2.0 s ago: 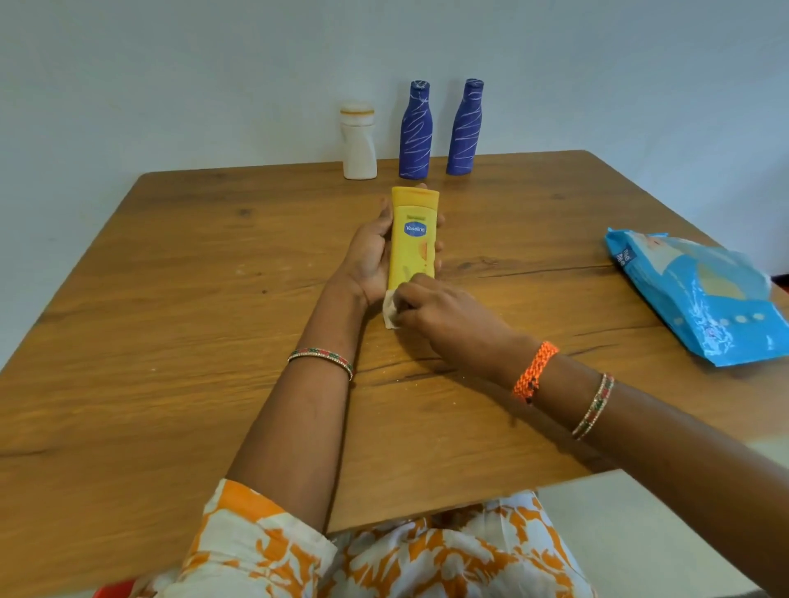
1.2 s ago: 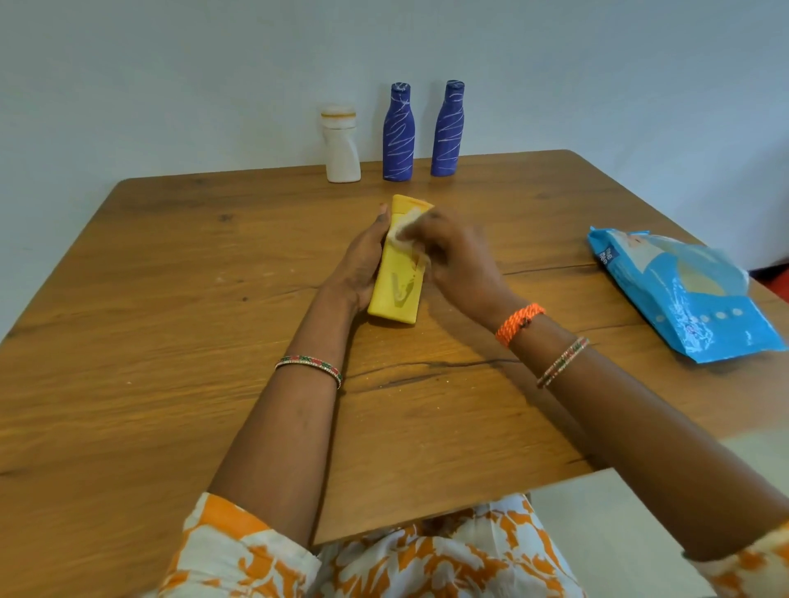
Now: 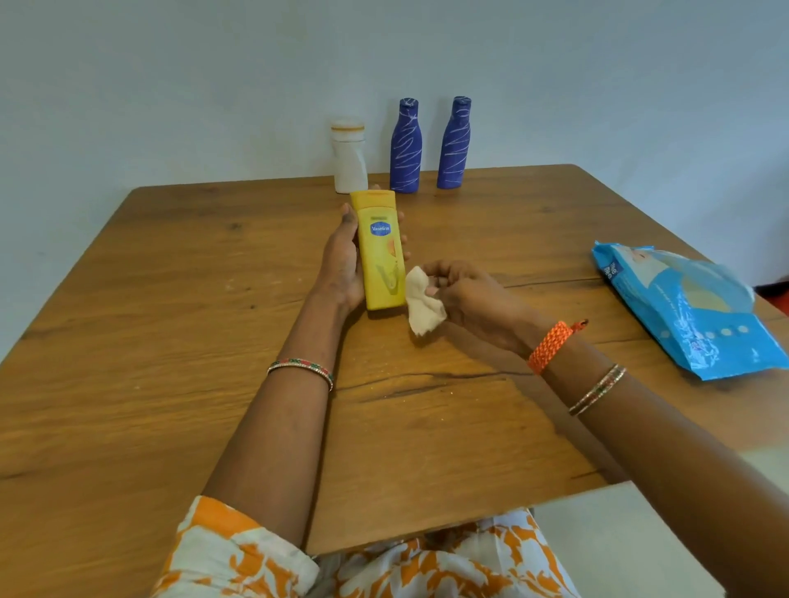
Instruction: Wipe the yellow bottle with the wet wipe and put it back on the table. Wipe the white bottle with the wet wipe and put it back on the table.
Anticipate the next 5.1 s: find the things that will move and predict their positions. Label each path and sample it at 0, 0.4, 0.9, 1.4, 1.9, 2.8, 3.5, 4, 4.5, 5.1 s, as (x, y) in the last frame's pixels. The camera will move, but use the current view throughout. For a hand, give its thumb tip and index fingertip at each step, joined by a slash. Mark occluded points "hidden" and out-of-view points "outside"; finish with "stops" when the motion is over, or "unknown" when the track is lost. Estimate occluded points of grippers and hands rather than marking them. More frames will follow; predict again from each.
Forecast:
yellow lotion bottle: (380, 249) (358, 236) (330, 190) (298, 155) (293, 156) stops
white bottle: (349, 157) (349, 157) (349, 157) (349, 157) (347, 146) (350, 157) (341, 173) (339, 250) (345, 260) (352, 262)
white wet wipe: (424, 303) (438, 266) hidden hidden hidden hidden hidden (390, 240) (379, 238) (338, 215)
left hand: (348, 207)/(386, 206) (323, 192)/(358, 182) (291, 162)/(302, 168) (286, 182)/(289, 174) (279, 181)/(282, 173) (296, 185)/(286, 166) (260, 169)/(265, 172) (343, 216)/(359, 227) (370, 248)/(355, 236) (309, 220)/(364, 223)
right hand: (425, 296)/(407, 282) (421, 247)/(420, 260) (327, 228)/(338, 227) (306, 185)/(312, 180) (323, 150)/(328, 156) (339, 147)/(345, 117) (330, 151)/(335, 121) (377, 230)/(373, 227) (376, 229)/(371, 231) (352, 233)/(340, 223)

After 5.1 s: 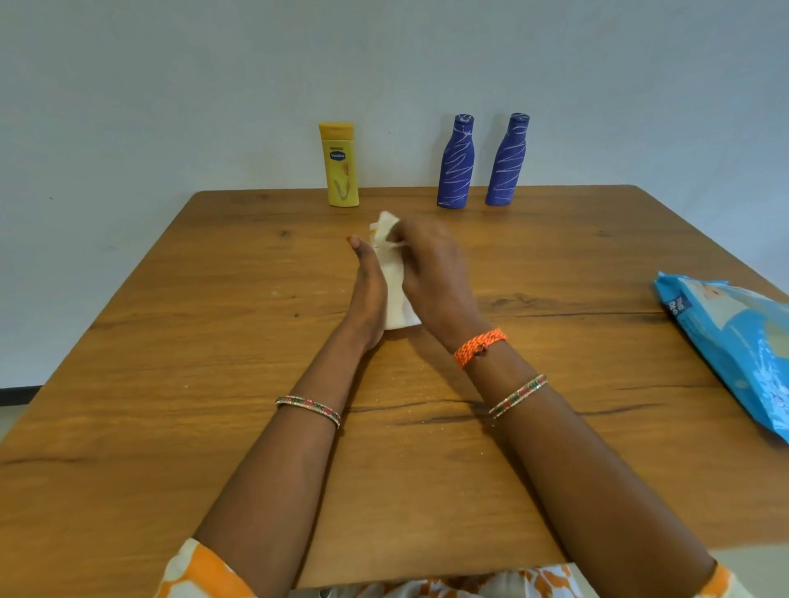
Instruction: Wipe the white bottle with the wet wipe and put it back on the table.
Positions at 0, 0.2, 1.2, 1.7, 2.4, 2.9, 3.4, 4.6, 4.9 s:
white bottle: (396, 277) (403, 279) (408, 281) (408, 262) (411, 268) (413, 274) (413, 274) (408, 276) (421, 277)
white wet wipe: (387, 231) (410, 233) (433, 227) (426, 228) (417, 238) (448, 227) (457, 242) (387, 256) (436, 245)
left hand: (358, 234)/(411, 239) (366, 236)/(415, 254) (378, 235)/(429, 263) (442, 252)/(413, 240) (427, 253)/(400, 232) (435, 258)/(404, 238) (437, 268)/(416, 244) (429, 267)/(431, 251) (447, 276)/(441, 252)
right hand: (400, 249)/(389, 239) (427, 256)/(412, 236) (439, 243)/(435, 228) (432, 239)/(425, 223) (428, 247)/(419, 232) (461, 229)/(463, 215) (474, 238)/(472, 220) (403, 265)/(388, 258) (452, 258)/(432, 242)

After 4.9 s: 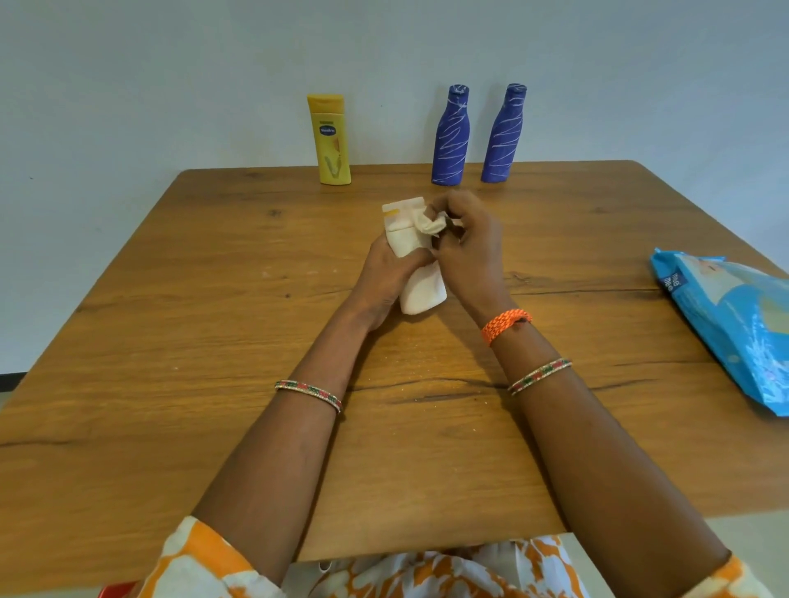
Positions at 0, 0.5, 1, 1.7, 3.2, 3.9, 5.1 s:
white bottle: (414, 256) (433, 261) (430, 263) (402, 228) (393, 243) (391, 245) (395, 252)
white wet wipe: (429, 222) (460, 213) (466, 211) (392, 229) (399, 216) (395, 224) (388, 231)
left hand: (440, 254)/(435, 230) (442, 256)/(452, 248) (454, 267)/(456, 258) (423, 236)/(406, 216) (407, 262)/(406, 227) (408, 249)/(410, 228) (375, 205)/(426, 224)
right hand: (445, 236)/(425, 219) (446, 231)/(449, 216) (446, 225)/(447, 208) (404, 234)/(398, 214) (440, 237)/(406, 211) (420, 265)/(385, 242) (406, 257)/(389, 224)

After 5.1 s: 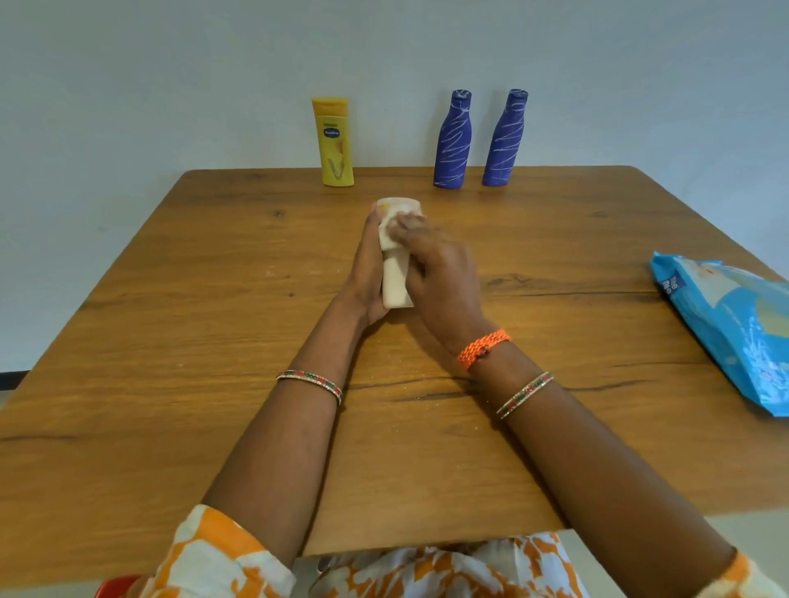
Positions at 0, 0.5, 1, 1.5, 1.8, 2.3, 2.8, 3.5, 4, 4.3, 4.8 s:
white bottle: (398, 253) (407, 248) (406, 258) (410, 261) (406, 259) (411, 254) (411, 260) (413, 263) (417, 268) (397, 257) (392, 257)
white wet wipe: (392, 232) (393, 235) (389, 227) (395, 238) (385, 288) (390, 297) (393, 253) (411, 250) (408, 244) (405, 270) (405, 258)
left hand: (379, 206)/(429, 225) (391, 220)/(429, 225) (387, 219)/(424, 226) (388, 219)/(425, 218) (377, 217)/(418, 215) (388, 210)/(425, 206) (391, 213)/(426, 214) (389, 216)/(428, 229) (397, 216)/(437, 233) (363, 215)/(417, 222) (356, 218)/(408, 215)
right hand: (410, 257)/(393, 224) (401, 266)/(396, 229) (415, 257)/(389, 232) (431, 269)/(398, 238) (418, 321)/(393, 304) (406, 322)/(393, 299) (421, 288)/(394, 263) (430, 269)/(410, 255) (428, 270)/(407, 245) (422, 281)/(399, 265) (425, 278)/(398, 254)

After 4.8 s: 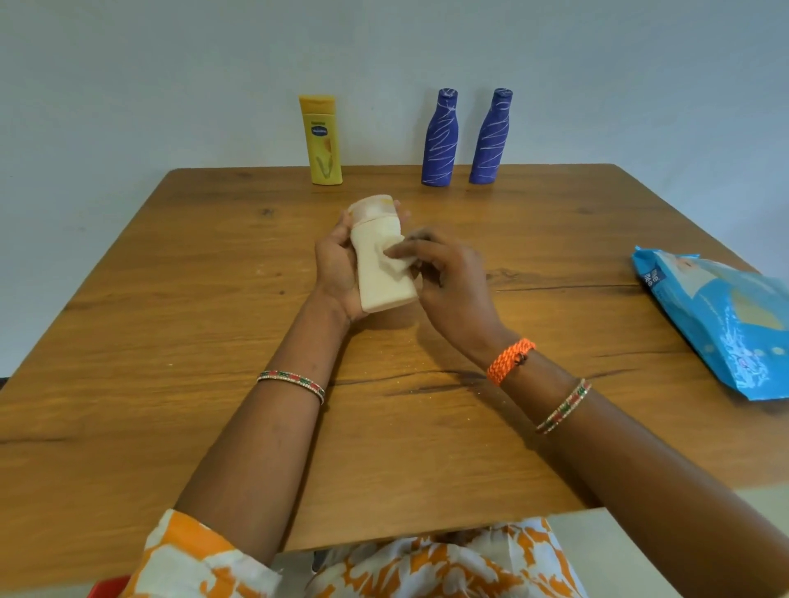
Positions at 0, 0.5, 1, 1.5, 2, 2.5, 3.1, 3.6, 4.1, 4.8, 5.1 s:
white bottle: (382, 254) (382, 255) (379, 256) (371, 254) (374, 247) (378, 248) (404, 257) (382, 257) (396, 261) (403, 266) (407, 265)
white wet wipe: (396, 254) (401, 268) (411, 251) (370, 280) (381, 265) (409, 229) (396, 236) (419, 253) (384, 272) (395, 247) (396, 257)
left hand: (346, 215)/(398, 211) (342, 217)/(396, 220) (332, 232)/(385, 230) (353, 237)/(380, 245) (347, 248)/(376, 241) (352, 247)/(369, 240) (367, 220)/(386, 222) (336, 228)/(386, 224) (374, 212)/(426, 238) (381, 222)/(423, 238) (385, 223)/(426, 242)
right hand: (415, 274)/(389, 250) (427, 275)/(393, 261) (428, 271)/(404, 243) (400, 285)/(368, 274) (404, 276)/(384, 268) (429, 246)/(416, 226) (414, 242)/(388, 228) (409, 248)/(406, 239) (407, 275)/(391, 260) (411, 269)/(406, 264) (423, 272)/(408, 268)

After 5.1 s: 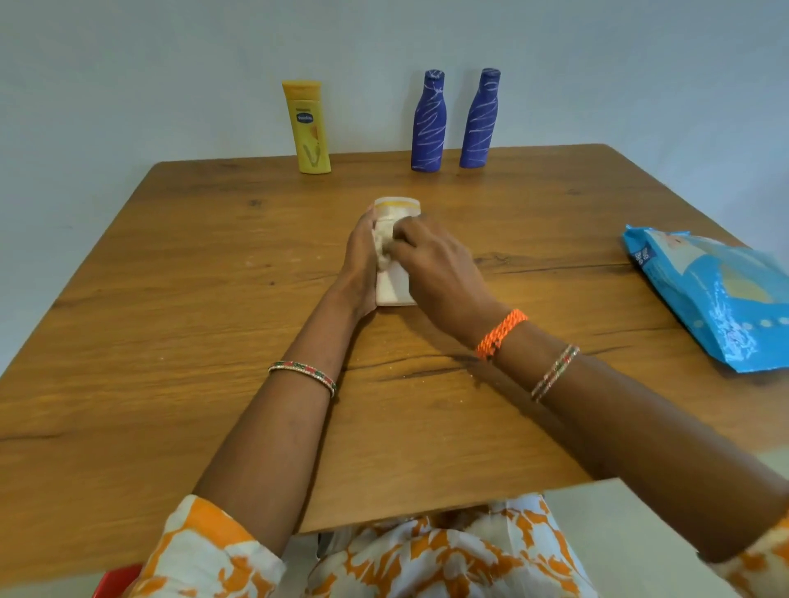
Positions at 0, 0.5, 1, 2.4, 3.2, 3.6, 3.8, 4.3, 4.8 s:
white wet wipe: (385, 243) (396, 260) (408, 284) (393, 213) (380, 225) (405, 321) (399, 209) (414, 304) (401, 205)
left hand: (374, 209)/(416, 227) (369, 205)/(413, 226) (372, 204)/(416, 230) (381, 208)/(419, 223) (363, 204)/(416, 222) (384, 207)/(429, 228) (386, 206)/(419, 218) (369, 205)/(420, 228) (345, 204)/(400, 221)
right hand: (412, 257)/(398, 253) (413, 271)/(387, 254) (425, 297)/(405, 285) (406, 222)/(392, 203) (403, 247)/(375, 217) (411, 318)/(403, 328) (413, 213)/(391, 199) (424, 301)/(405, 296) (419, 247)/(391, 207)

